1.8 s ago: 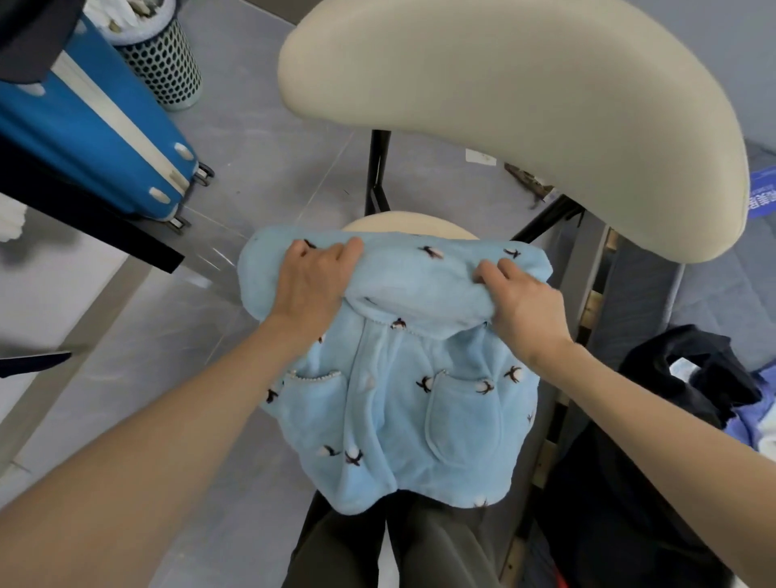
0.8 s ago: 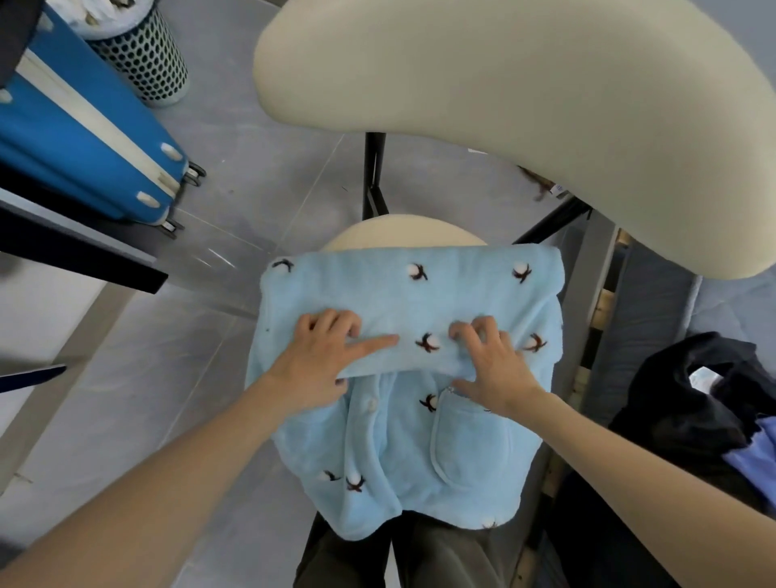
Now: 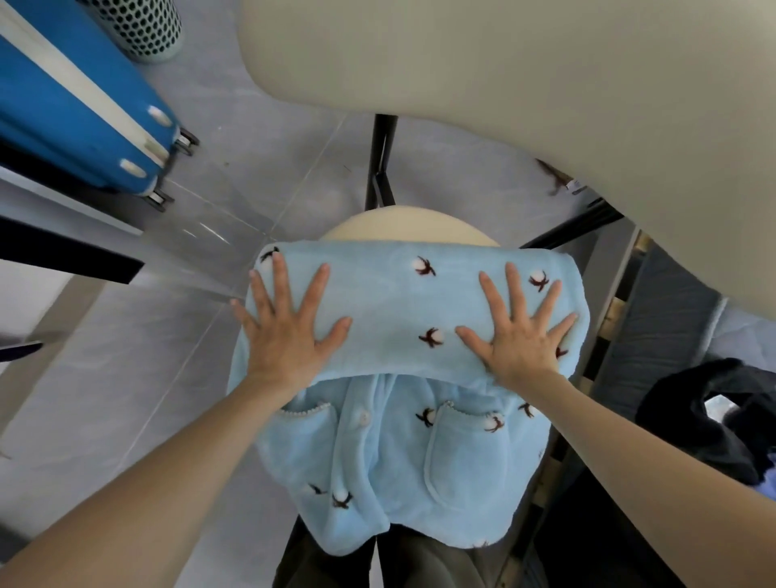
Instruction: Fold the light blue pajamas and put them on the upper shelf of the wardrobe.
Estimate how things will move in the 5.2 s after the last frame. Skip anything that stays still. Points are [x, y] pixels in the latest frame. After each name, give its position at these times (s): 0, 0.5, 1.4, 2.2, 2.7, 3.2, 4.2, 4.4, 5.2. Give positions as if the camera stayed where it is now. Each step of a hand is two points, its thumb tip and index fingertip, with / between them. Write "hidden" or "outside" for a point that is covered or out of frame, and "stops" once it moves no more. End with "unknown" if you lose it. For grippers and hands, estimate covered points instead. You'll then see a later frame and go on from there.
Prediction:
light blue fleece pajama top: [406, 382] [412, 378] [409, 280] [414, 329] [408, 335] [406, 334] [417, 363] [416, 358] [432, 358]
left hand: [346, 315]/[315, 263] [390, 281]/[369, 221] [326, 205]/[344, 151] [393, 274]/[400, 243] [383, 319]/[373, 274] [342, 308]/[321, 262] [401, 341]/[348, 330] [406, 334]/[361, 310] [427, 335]/[405, 307]
right hand: [459, 324]/[491, 273] [434, 307]/[442, 212] [486, 218]/[486, 174] [455, 285]/[448, 249] [432, 330]/[448, 287] [465, 323]/[501, 282] [464, 341]/[494, 294] [451, 347]/[464, 360] [455, 350]/[463, 339]

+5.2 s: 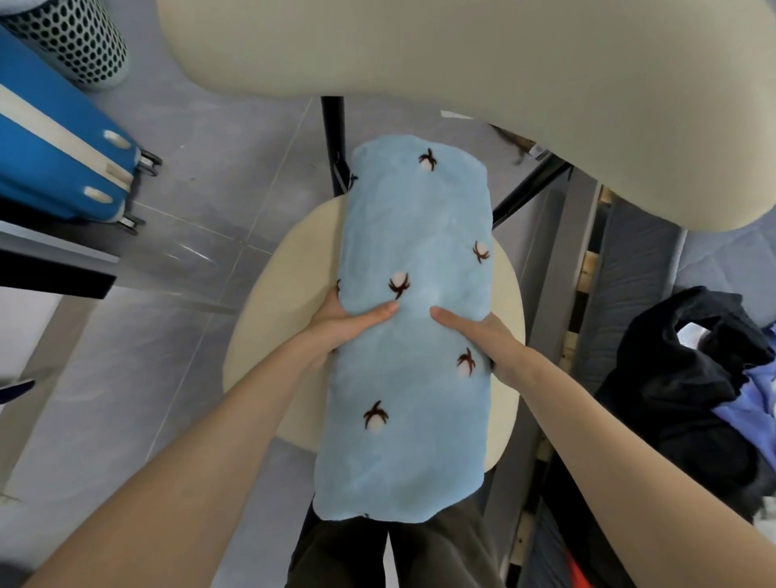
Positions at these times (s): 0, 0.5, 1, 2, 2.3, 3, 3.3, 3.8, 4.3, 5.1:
light blue fleece pajama top: [410, 327] [411, 308] [422, 313] [446, 427] [412, 352] [391, 340] [387, 340] [390, 335] [388, 344] [391, 343]
left hand: [400, 305]/[379, 284] [374, 240]/[350, 228] [361, 329]/[365, 265] [415, 418]/[382, 413] [335, 284]/[318, 307] [362, 288]/[354, 252] [366, 297]/[361, 260] [367, 292]/[356, 261] [354, 308]/[307, 284] [353, 305]/[312, 285]
right hand: [428, 314]/[439, 306] [458, 286]/[451, 266] [561, 263]/[475, 251] [504, 427]/[485, 384] [466, 288]/[497, 291] [413, 293]/[406, 256] [399, 315]/[397, 271] [414, 300]/[411, 263] [404, 308]/[444, 259] [413, 310]/[450, 264]

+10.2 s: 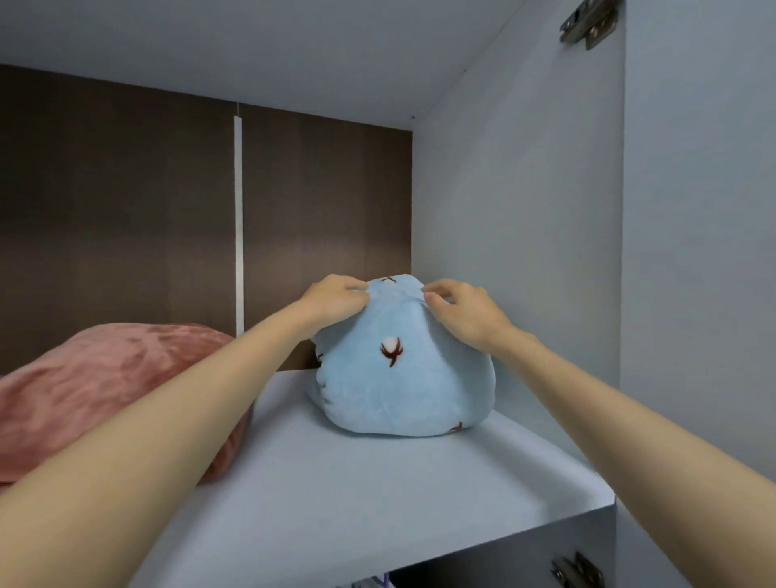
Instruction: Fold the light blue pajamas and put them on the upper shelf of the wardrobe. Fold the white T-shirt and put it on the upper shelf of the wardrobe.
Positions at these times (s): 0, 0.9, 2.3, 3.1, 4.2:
light blue fleece pajama top: [403, 360] [375, 402] hidden hidden hidden
left hand: [364, 294]/[369, 285] [457, 495]/[476, 429] unknown
right hand: [430, 290]/[421, 291] [553, 475]/[521, 440] unknown

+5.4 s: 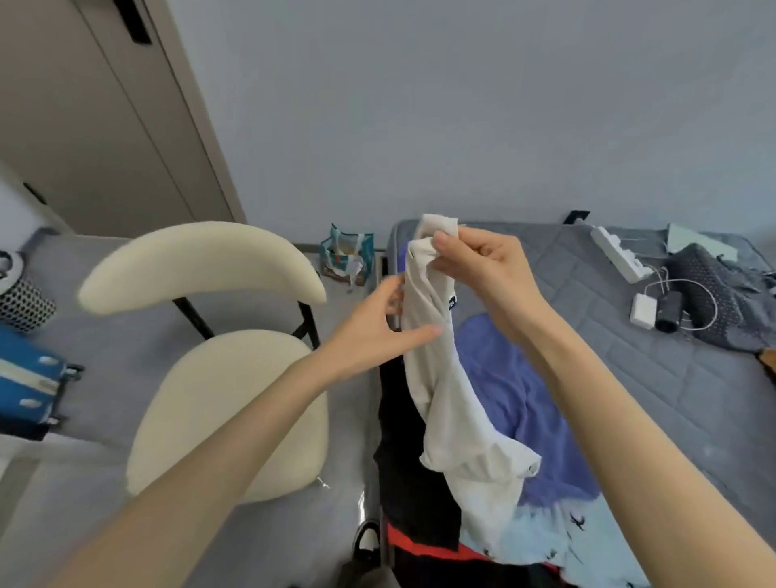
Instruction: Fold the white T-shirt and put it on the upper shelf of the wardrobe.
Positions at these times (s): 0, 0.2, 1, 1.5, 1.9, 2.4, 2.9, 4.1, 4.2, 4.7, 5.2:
white printed T-shirt: [451, 394] [363, 348] [68, 336] [113, 422] [224, 365] [230, 330] [127, 379] [145, 373] [125, 382] [133, 380] [179, 350]
left hand: [441, 328]/[424, 282] [354, 250]/[321, 224] outside outside [59, 350]/[62, 344] [2, 291]/[35, 279] outside outside outside outside outside
right hand: [435, 237]/[424, 254] [314, 154]/[305, 182] outside [38, 179]/[46, 158] [196, 180]/[182, 167] [265, 215]/[252, 207] [14, 259]/[38, 286] [58, 225]/[62, 187] [7, 295]/outside outside [122, 206]/[99, 214]

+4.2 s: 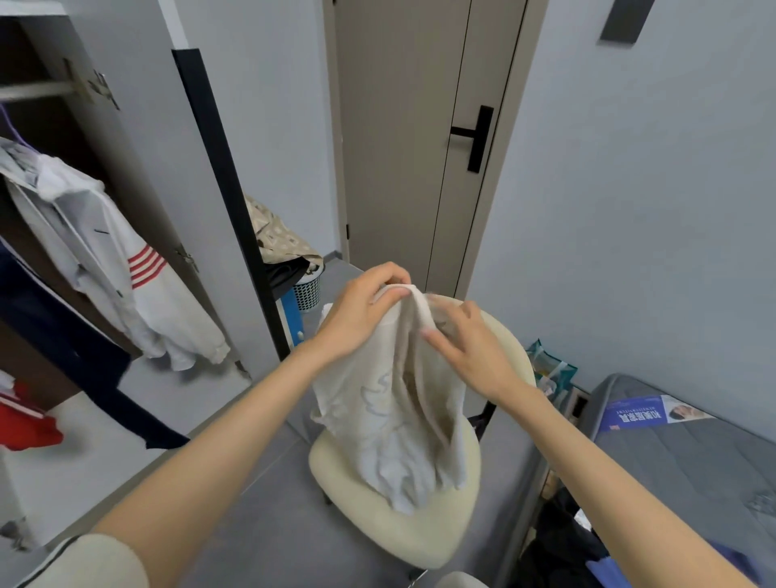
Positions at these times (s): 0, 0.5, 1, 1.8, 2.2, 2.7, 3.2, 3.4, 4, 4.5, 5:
white printed T-shirt: [398, 394] [399, 394] [430, 390] [401, 392] [416, 412] [403, 405] [416, 443] [415, 439] [389, 452] [356, 475] [314, 508]
left hand: [406, 285]/[407, 290] [385, 308]/[381, 298] [391, 309]/[384, 308] [392, 326]/[383, 330] [389, 307]/[392, 315] [408, 334]/[405, 324] [336, 406]/[336, 404] [327, 388]/[322, 389] [276, 333]/[276, 332] [260, 307]/[259, 307] [218, 342]/[221, 349]
right hand: [425, 326]/[423, 303] [435, 289]/[430, 298] [498, 303]/[489, 304] [455, 286]/[450, 296] [463, 347]/[456, 316] [465, 273]/[447, 287] [459, 339]/[466, 320] [473, 328]/[478, 330] [463, 401]/[517, 418] [484, 399]/[478, 415] [438, 400]/[458, 424]

